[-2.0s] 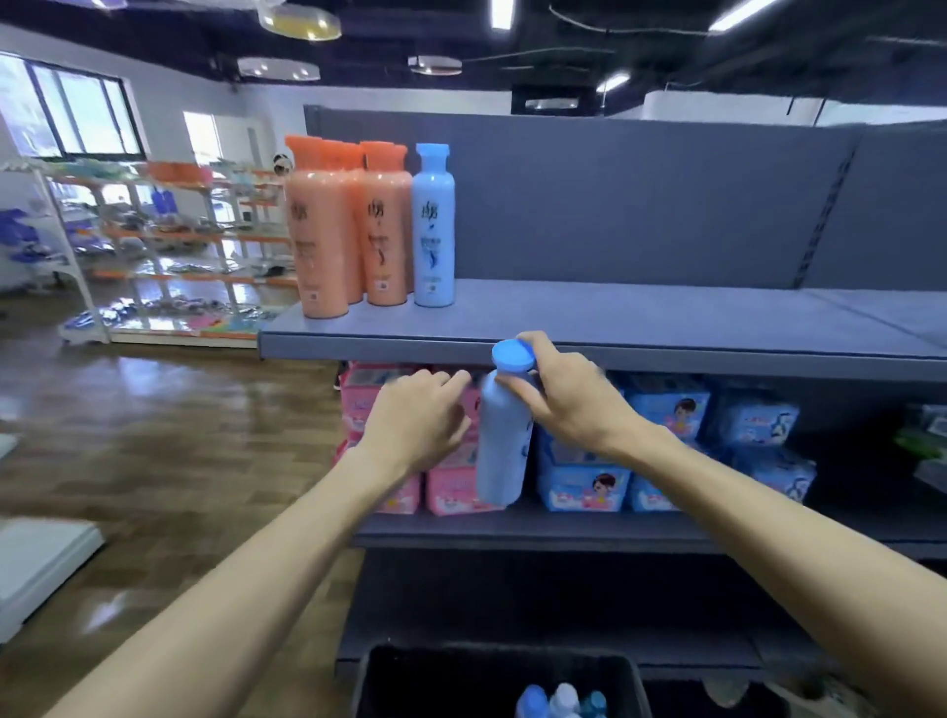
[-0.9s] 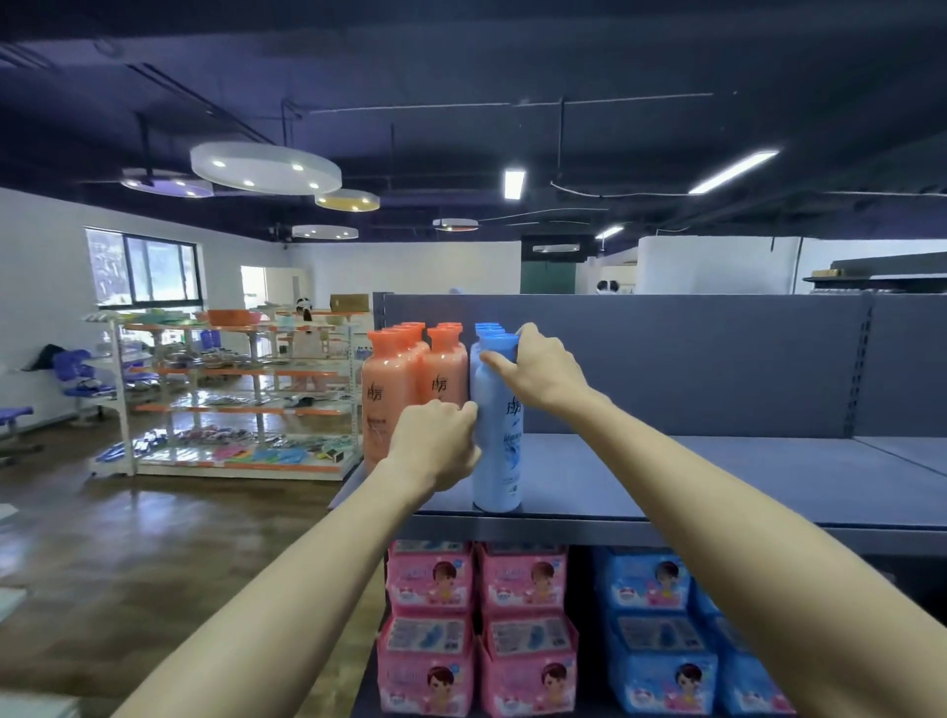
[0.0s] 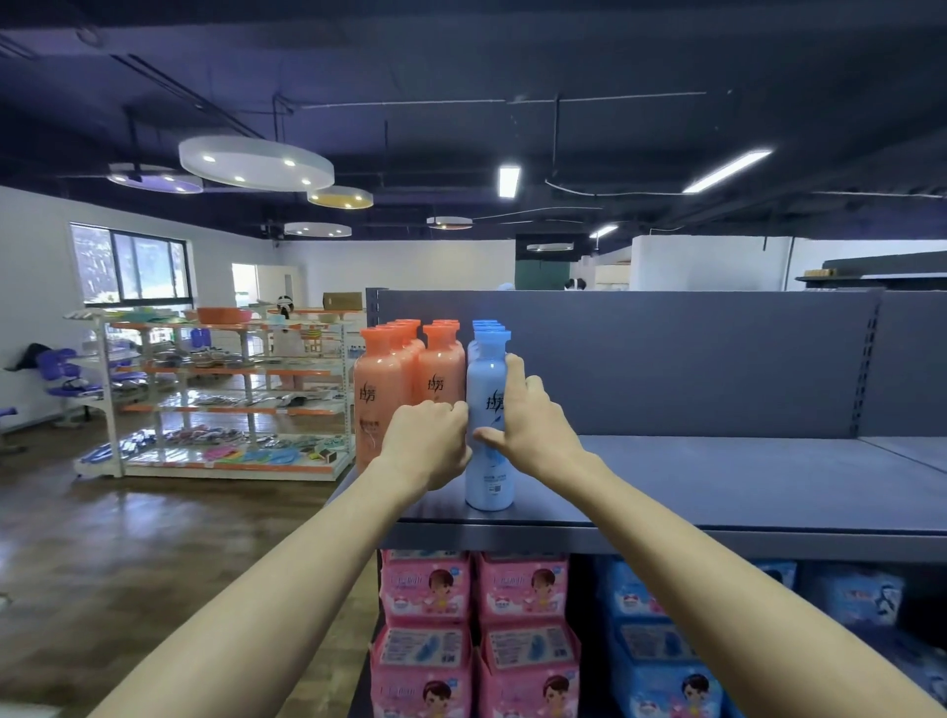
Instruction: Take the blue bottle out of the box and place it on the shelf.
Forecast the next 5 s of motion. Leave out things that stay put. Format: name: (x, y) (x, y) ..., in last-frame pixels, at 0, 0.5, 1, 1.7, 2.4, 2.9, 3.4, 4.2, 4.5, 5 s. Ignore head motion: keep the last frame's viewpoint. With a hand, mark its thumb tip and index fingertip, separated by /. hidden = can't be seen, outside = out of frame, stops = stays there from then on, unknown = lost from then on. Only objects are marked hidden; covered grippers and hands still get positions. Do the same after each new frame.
blue shampoo bottle: (490, 422) (488, 418) (488, 414) (491, 414) (496, 396) stops
left hand: (468, 428)/(454, 425) (467, 430)/(455, 424) (465, 429)/(458, 422) (453, 429)/(446, 415) outside/(561, 675) outside outside outside outside outside
right hand: (476, 430)/(506, 357) (475, 424)/(504, 361) (479, 421)/(507, 358) (486, 441)/(517, 368) outside/(622, 678) outside outside outside outside outside

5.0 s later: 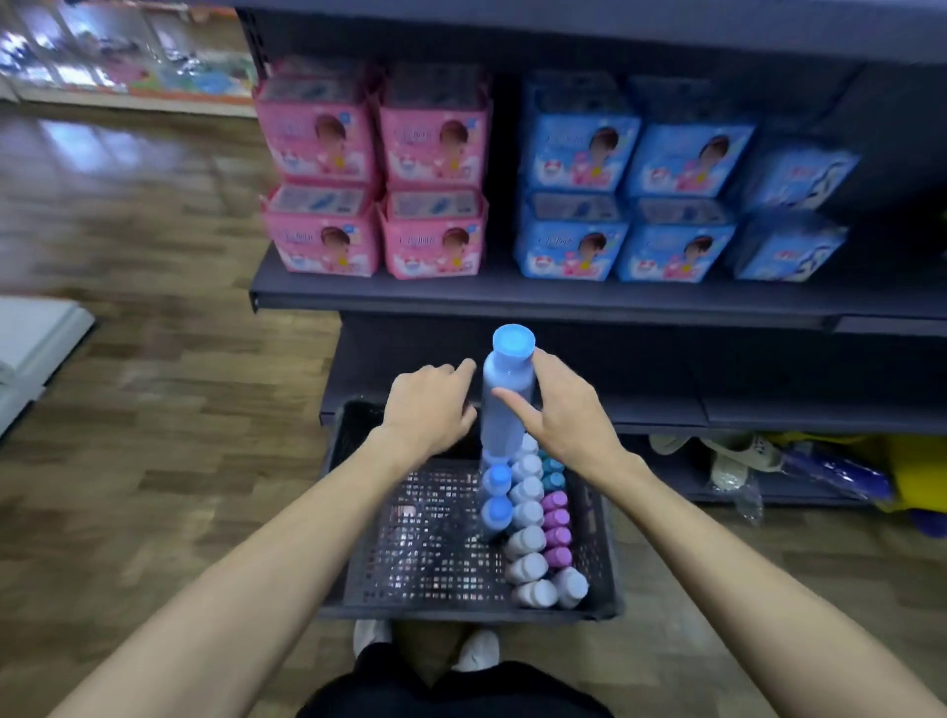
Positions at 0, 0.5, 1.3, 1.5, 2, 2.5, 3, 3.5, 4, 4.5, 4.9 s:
blue shampoo bottle: (506, 392) (542, 173) outside outside outside outside outside outside outside outside outside
left hand: (469, 400)/(460, 381) (490, 159)/(478, 123) outside outside outside outside outside outside outside outside outside
right hand: (500, 389)/(515, 364) (542, 114)/(575, 103) outside outside outside outside outside outside outside outside outside

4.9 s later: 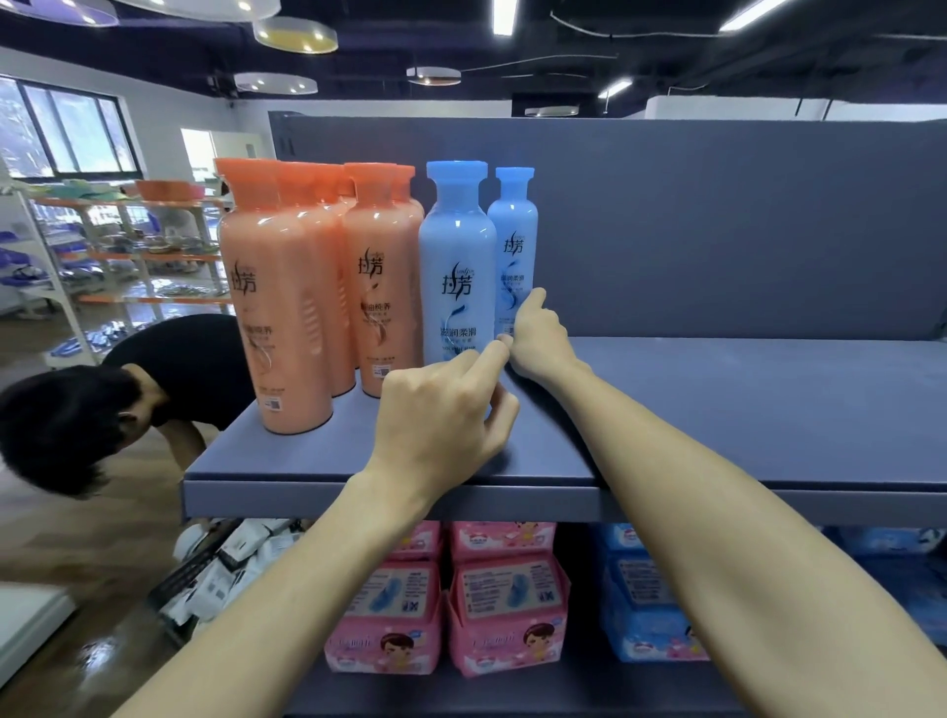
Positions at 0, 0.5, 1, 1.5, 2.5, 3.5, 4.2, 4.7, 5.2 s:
blue shampoo bottle: (513, 255) (511, 254) (508, 290) stops
left hand: (486, 381)/(491, 365) (485, 382)/(496, 369) (480, 398)/(480, 392) (518, 407)/(516, 402) outside outside outside outside outside
right hand: (505, 337)/(523, 318) (503, 340)/(527, 326) (547, 367)/(571, 332) (601, 398)/(631, 352) outside outside outside outside outside

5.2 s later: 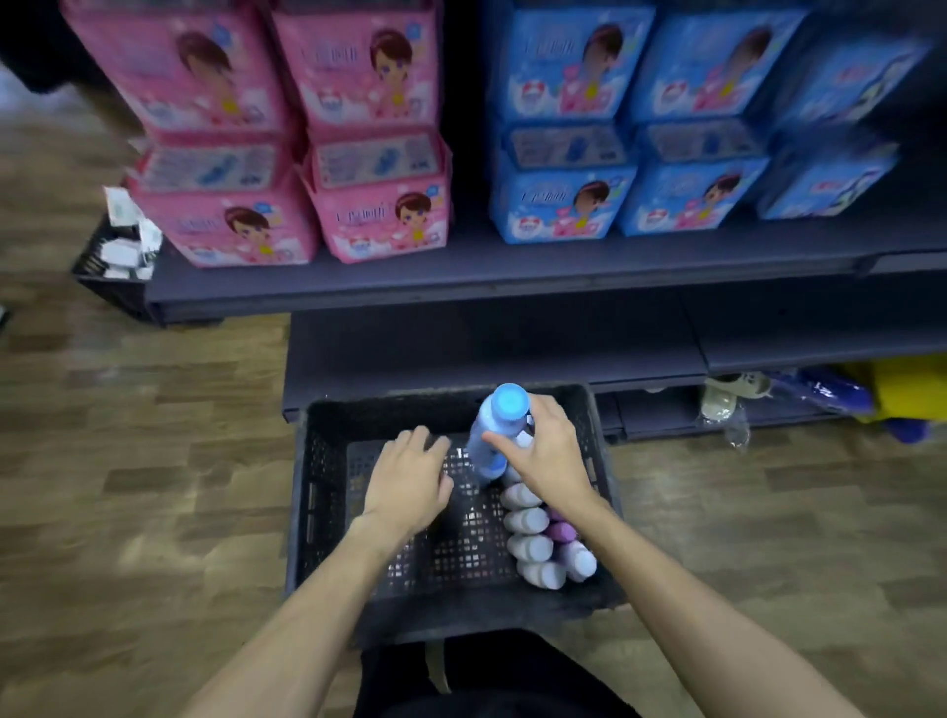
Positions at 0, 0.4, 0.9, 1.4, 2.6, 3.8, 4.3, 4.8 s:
blue shampoo bottle: (497, 431) (520, 372) (564, 147) outside hidden outside outside outside
left hand: (446, 478)/(442, 449) (458, 402)/(459, 357) (435, 194)/(445, 133) outside outside outside outside outside
right hand: (488, 437)/(508, 406) (499, 378)/(529, 338) (524, 71)/(607, 72) unknown

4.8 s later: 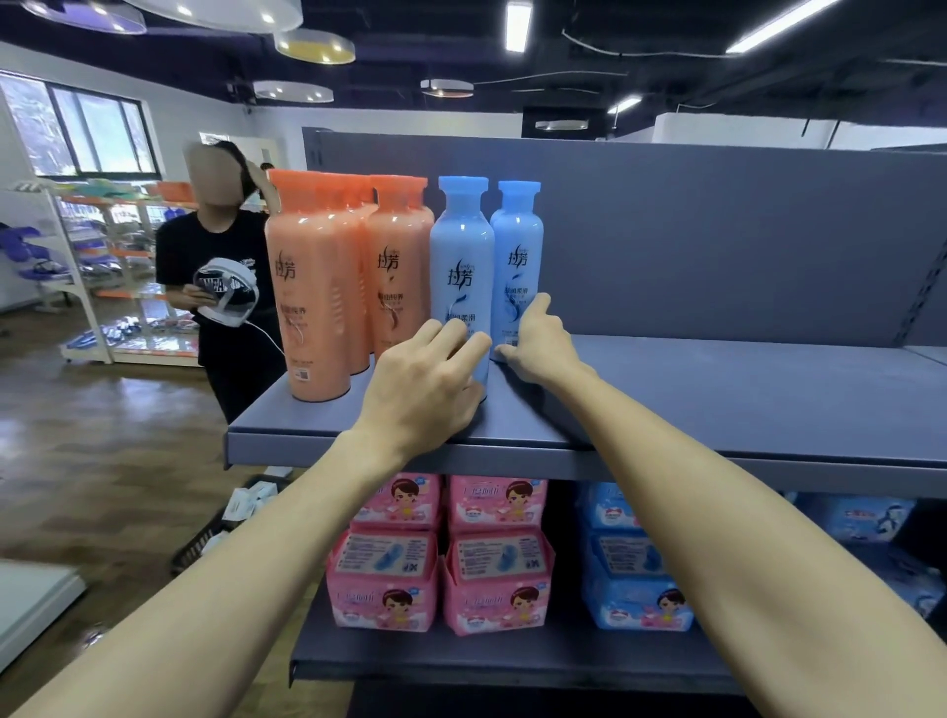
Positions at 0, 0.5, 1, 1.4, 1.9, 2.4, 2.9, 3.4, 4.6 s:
left hand: (452, 368)/(468, 351) (450, 367)/(468, 351) (448, 371)/(464, 355) (511, 392)/(517, 371) (593, 492)/(592, 481) (600, 674)/(601, 636) outside outside outside
right hand: (497, 348)/(527, 321) (497, 344)/(526, 321) (519, 358)/(548, 333) (561, 386)/(593, 347) (634, 478)/(645, 417) (654, 637)/(661, 589) outside outside outside

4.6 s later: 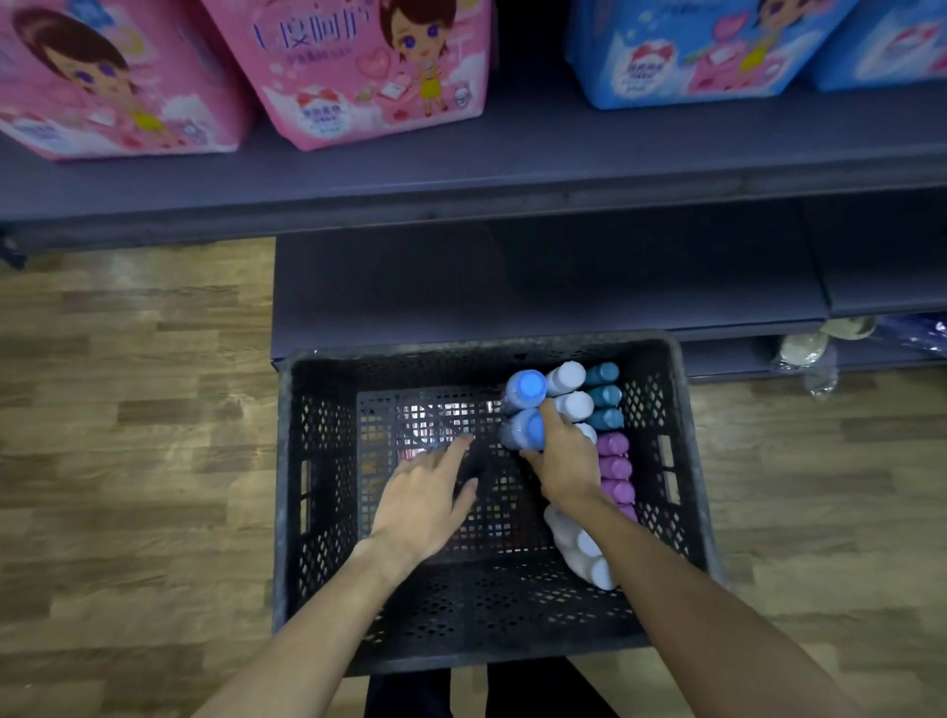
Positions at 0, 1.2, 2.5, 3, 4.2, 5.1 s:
left hand: (472, 472)/(466, 424) (421, 225)/(477, 4) unknown
right hand: (526, 450)/(537, 405) (626, 270)/outside unknown

